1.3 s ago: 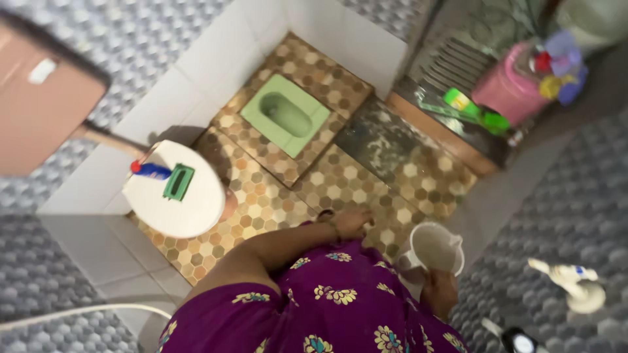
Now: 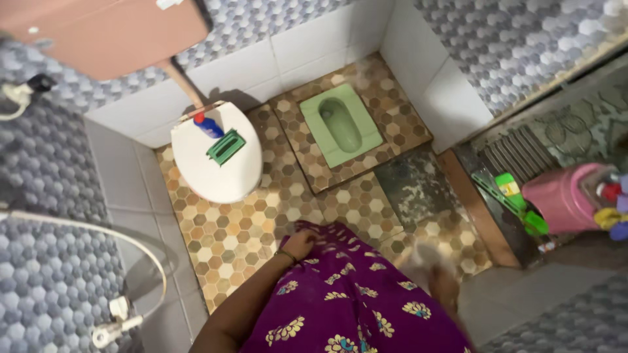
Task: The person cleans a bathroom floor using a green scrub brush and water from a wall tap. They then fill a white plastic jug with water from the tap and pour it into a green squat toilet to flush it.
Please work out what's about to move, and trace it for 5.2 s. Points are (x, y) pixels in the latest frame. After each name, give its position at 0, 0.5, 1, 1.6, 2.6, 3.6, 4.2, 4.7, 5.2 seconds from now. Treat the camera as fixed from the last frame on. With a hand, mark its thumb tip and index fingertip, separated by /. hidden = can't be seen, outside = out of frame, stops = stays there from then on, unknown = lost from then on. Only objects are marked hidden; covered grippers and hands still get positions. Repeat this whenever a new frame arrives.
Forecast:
white plastic jug: (424, 267) (399, 158) (376, 170) hidden hidden outside outside outside outside
left hand: (313, 242)/(319, 239) (309, 250)/(313, 244) (305, 245)/(306, 241) (305, 236)/(305, 232) (330, 216)/(337, 212) outside (411, 320)/(415, 325) (372, 310)/(374, 316) (341, 339)/(339, 344)
right hand: (427, 271)/(434, 275) (411, 129)/(419, 131) (392, 171)/(395, 169) (404, 219)/(406, 220) (429, 286)/(439, 293) outside outside outside outside

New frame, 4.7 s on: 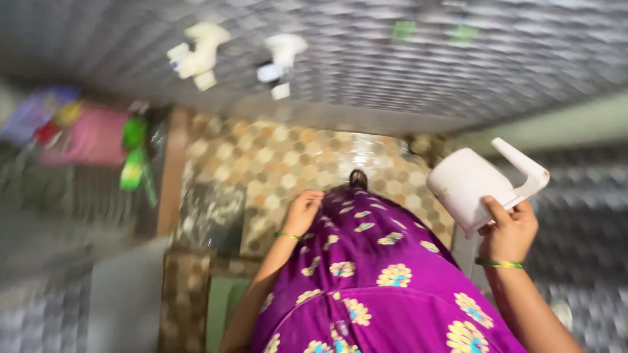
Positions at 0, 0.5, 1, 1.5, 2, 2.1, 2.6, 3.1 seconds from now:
white plastic jug: (472, 188) outside outside outside outside hidden hidden hidden
left hand: (318, 201)/(320, 195) (358, 194)/(362, 189) (392, 185)/(395, 180) (374, 191)/(377, 187) (339, 195)/(341, 190) (328, 196)/(329, 191) (288, 246)/(286, 242) (368, 285)/(369, 283)
right hand: (491, 198)/(497, 194) outside outside outside outside (600, 222)/(609, 223) (363, 158)/(360, 143) (308, 172)/(298, 163)

